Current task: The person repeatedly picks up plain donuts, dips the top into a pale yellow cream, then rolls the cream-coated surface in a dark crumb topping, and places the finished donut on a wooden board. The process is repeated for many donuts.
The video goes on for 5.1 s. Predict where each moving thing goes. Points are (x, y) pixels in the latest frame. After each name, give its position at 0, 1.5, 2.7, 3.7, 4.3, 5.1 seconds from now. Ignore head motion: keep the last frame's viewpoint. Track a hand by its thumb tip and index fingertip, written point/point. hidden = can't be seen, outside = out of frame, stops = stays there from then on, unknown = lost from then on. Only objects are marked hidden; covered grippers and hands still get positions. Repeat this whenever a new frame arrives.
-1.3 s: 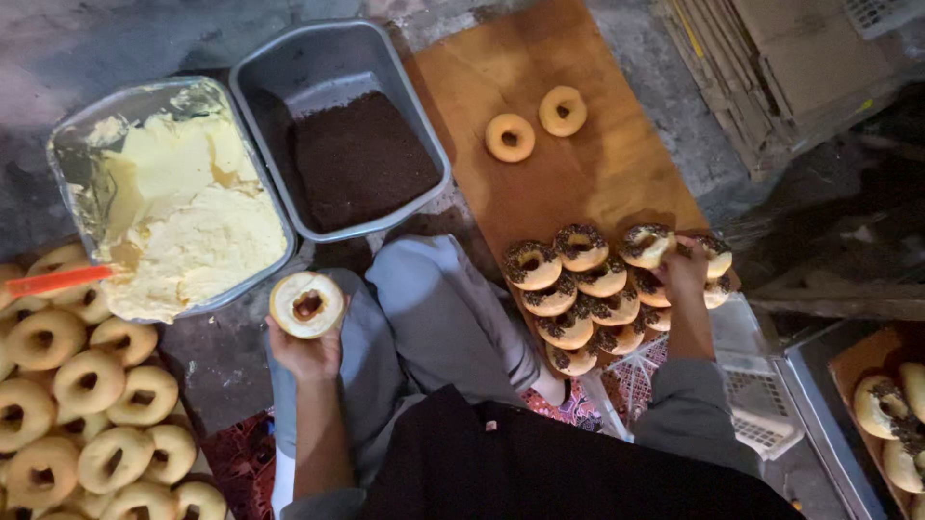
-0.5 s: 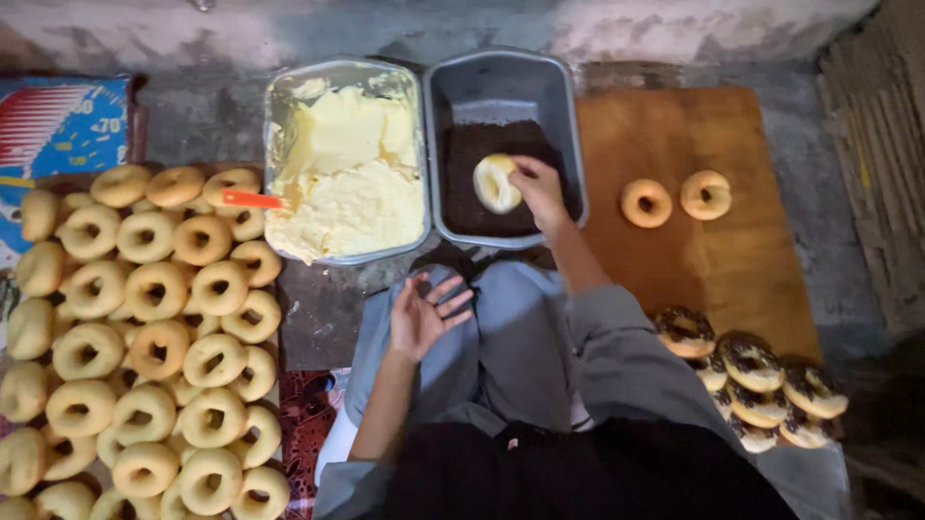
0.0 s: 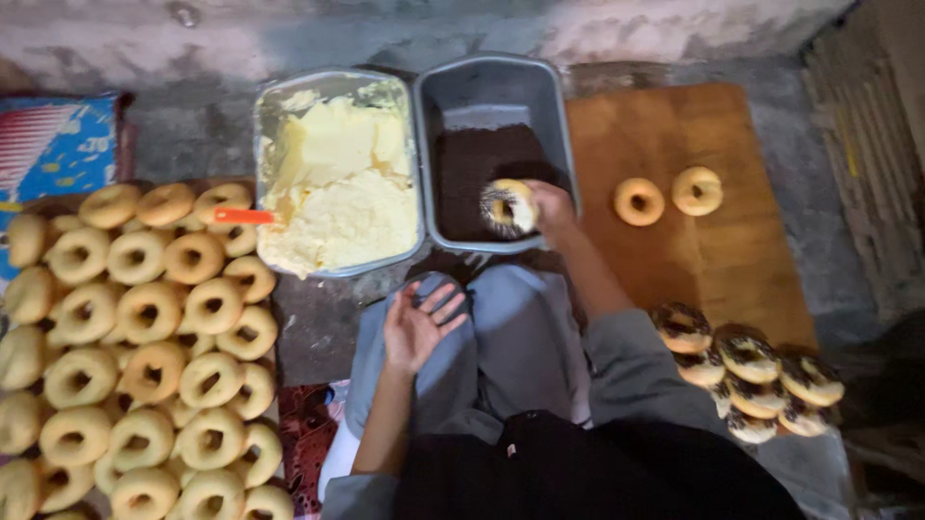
donut with cream: (507, 208) (729, 326) stops
golden donut: (639, 202) (628, 220) (315, 289) (346, 314) (397, 290) (621, 260)
pale donut: (697, 191) (679, 200) (311, 342) (310, 332) (352, 316) (412, 315)
left hand: (397, 294)/(417, 284) (390, 297)/(412, 285) (268, 351)/(306, 315) (278, 331)/(315, 299) (318, 305)/(356, 281) (371, 303)/(408, 285)
right hand: (528, 197)/(512, 185) (625, 218)/(645, 193) (339, 316)/(316, 300) (372, 335)/(339, 329) (432, 309)/(394, 294) (662, 269)/(646, 258)

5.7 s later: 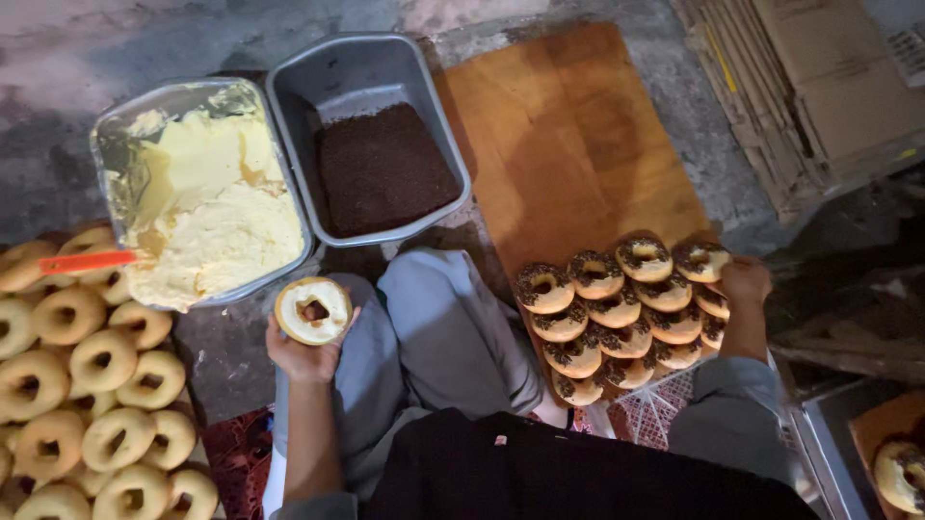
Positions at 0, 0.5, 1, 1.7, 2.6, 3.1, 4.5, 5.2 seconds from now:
pale donut: (312, 309) (407, 315) (371, 196) (690, 233) (705, 250) (676, 261) stops
golden donut: outside outside outside outside outside outside (376, 367) (380, 359)
pale donut: outside outside outside outside outside outside (373, 349) (377, 343)
wooden tray of plain donuts: (87, 397) (87, 397) (87, 397) (87, 397) (87, 397) (87, 397) (87, 397) outside
left hand: (269, 315)/(308, 281) (371, 281)/(401, 281) (307, 303)/(331, 290) (292, 303)/(325, 290) (166, 462)/(151, 487) outside outside outside
right hand: (719, 261)/(734, 256) (431, 267)/(414, 260) (378, 204)/(371, 188) (714, 238)/(715, 226) (682, 255)/(687, 241) (570, 254)/(568, 242) (381, 352)/(367, 352) (386, 344)/(370, 341)

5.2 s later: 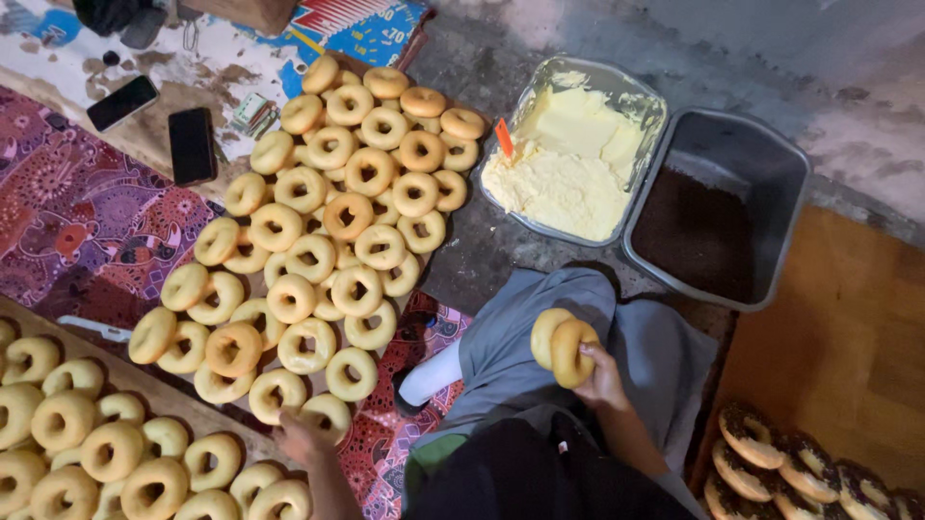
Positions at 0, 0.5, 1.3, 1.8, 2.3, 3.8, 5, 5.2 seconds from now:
golden donut: (574, 352) (576, 350) (524, 341) (510, 285) (511, 231) (662, 242) (765, 398) (765, 398)
pale donut: (552, 338) (554, 336) (500, 319) (492, 267) (490, 251) (555, 251) (657, 282) (680, 234)
pale donut: (324, 419) (333, 378) (390, 314) stops
pale donut: (351, 374) (361, 329) (408, 271) stops
pale donut: (370, 324) (379, 279) (418, 226) stops
pale donut: (357, 290) (363, 245) (401, 196) stops
pale donut: (276, 396) (284, 354) (345, 299) stops
pale donut: (306, 345) (314, 302) (363, 253) stops
wooden tray of plain donuts: (318, 246) (327, 206) (356, 156) stops
left hand: (278, 406)/(276, 415) (307, 373)/(299, 368) (432, 319)/(445, 303) (464, 265)/(497, 258) (469, 240)/(494, 230) (530, 227)/(560, 228) (629, 252)/(638, 265) (497, 229)/(503, 235)
right hand: (583, 347)/(569, 333) (589, 341)/(569, 330) (534, 337)/(531, 302) (506, 311)/(510, 279) (520, 256)/(509, 235) (660, 252)/(662, 233) (685, 262)/(664, 257) (673, 233)/(674, 221)

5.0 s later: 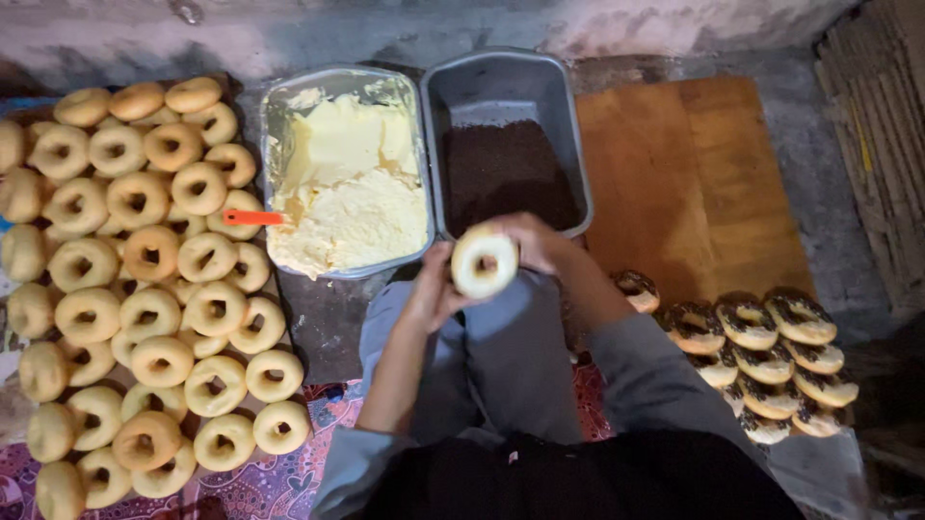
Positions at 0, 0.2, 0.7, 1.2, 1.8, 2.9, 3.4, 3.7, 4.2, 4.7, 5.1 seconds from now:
pale donut: (484, 263) (489, 198) (558, 216) (619, 257) (616, 263) (617, 272) stops
pale donut: (282, 428) (282, 428) (276, 433) (263, 392) (269, 376) (358, 223) (335, 266) (364, 229) (380, 277) (490, 206) (604, 217)
pale donut: (275, 374) (275, 374) (275, 374) (275, 374) hidden (323, 319) (328, 315) (330, 311) (376, 300) (394, 280) (401, 273)
left hand: (444, 251)/(461, 255) (317, 296)/(328, 298) (272, 416)/(243, 463) (256, 393)/(245, 393) (272, 363)/(248, 392) (284, 320)/(311, 300) (295, 322)/(322, 297) (305, 319)/(327, 292) (345, 281)/(371, 264) (358, 274)/(384, 256) (363, 268)/(391, 248)
right hand: (500, 228)/(484, 229) (485, 198)/(482, 185) (587, 200)/(568, 197) (640, 265)/(651, 261) (595, 292)/(641, 241) (355, 266)/(338, 255) (353, 294)/(335, 281) (363, 275)/(345, 257) (416, 294)/(392, 265) (491, 223)/(478, 209) (634, 217)/(623, 207)

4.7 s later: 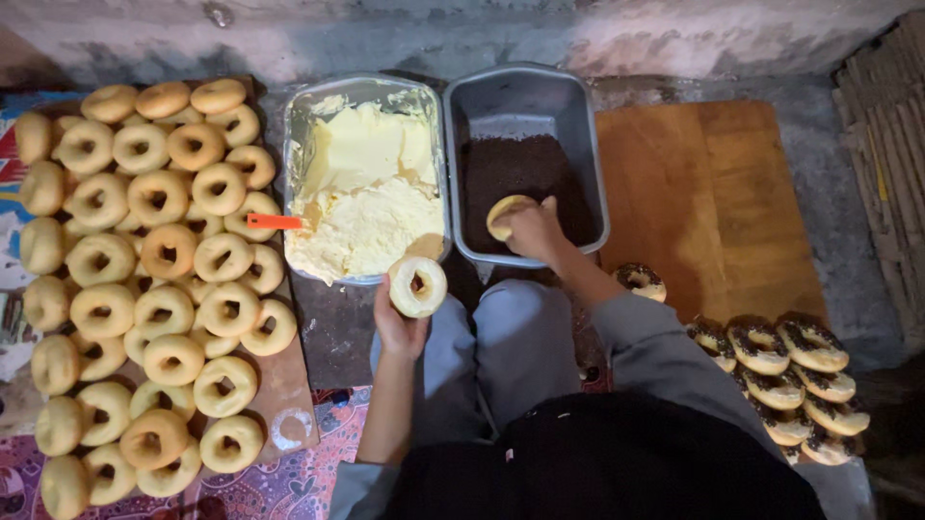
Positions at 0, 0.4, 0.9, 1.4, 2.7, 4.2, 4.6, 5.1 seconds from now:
pale donut: (512, 218) (625, 234) (630, 244) (630, 257) stops
pale donut: (418, 286) (423, 281) (463, 277) (508, 212) (626, 221) (628, 232) stops
pale donut: (267, 326) (267, 326) (267, 326) (267, 326) (237, 341) (366, 252) (354, 273) (377, 236)
pale donut: (228, 311) (228, 311) (228, 311) (228, 311) (228, 311) (336, 323) (342, 319) (354, 316)
left hand: (381, 278)/(407, 262) (387, 273)/(415, 254) (433, 262)/(464, 254) (389, 268)/(402, 265) (232, 349)/(215, 364) (296, 319)/(327, 299) (307, 317)/(331, 292) (322, 318)/(344, 294)
right hand: (512, 235)/(499, 221) (655, 235)/(644, 225) (633, 251)/(634, 244) (508, 214)/(507, 197) (613, 255)/(654, 223) (376, 289)/(364, 265) (369, 304)/(359, 281) (371, 275)/(362, 251)

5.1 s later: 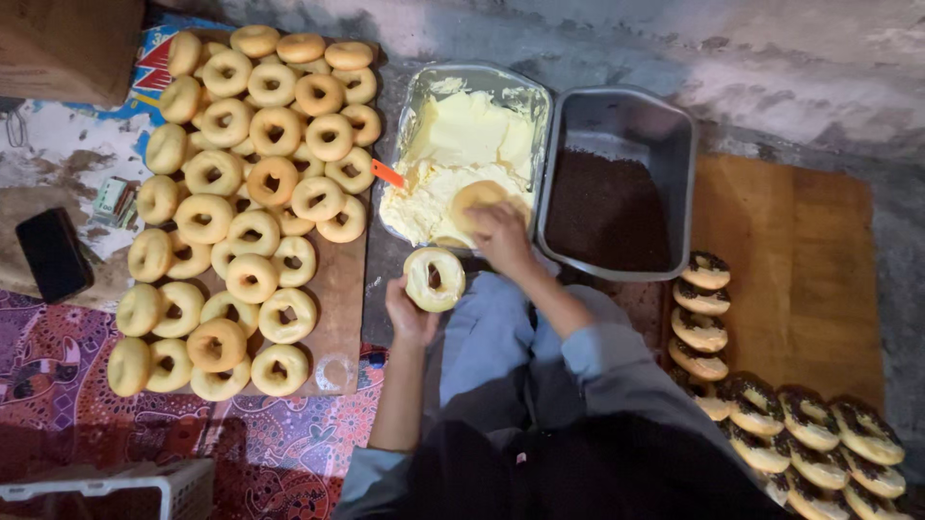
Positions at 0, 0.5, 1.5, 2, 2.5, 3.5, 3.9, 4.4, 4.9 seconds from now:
pale donut: (481, 208) (500, 247) (721, 232) (715, 230) (722, 234) (722, 234) (722, 234) hidden hidden
pale donut: (434, 279) (468, 275) (499, 253) (527, 250) (592, 218) (722, 214) (702, 212) (701, 214) (716, 214)
pale donut: (279, 370) (279, 370) (279, 370) (279, 370) (279, 370) (294, 358) (279, 318) (284, 324) (390, 300)
pale donut: (288, 315) (288, 315) (288, 315) (288, 315) (288, 315) (288, 315) (312, 313) (345, 309) (383, 306)
left hand: (403, 273)/(427, 257) (436, 251)/(467, 241) (466, 237)/(496, 226) (500, 237)/(529, 230) (469, 234)/(476, 235) (273, 347)/(270, 362) (276, 301)/(247, 334) (289, 313)/(257, 329) (391, 306)/(356, 305)
right hand: (461, 244)/(460, 219) (500, 285)/(496, 254) (737, 246)/(736, 241) (721, 237)/(717, 233) (594, 223)/(595, 204) (739, 215)/(755, 207) (722, 228)/(743, 223) (681, 224)/(732, 198) (695, 222)/(741, 203)

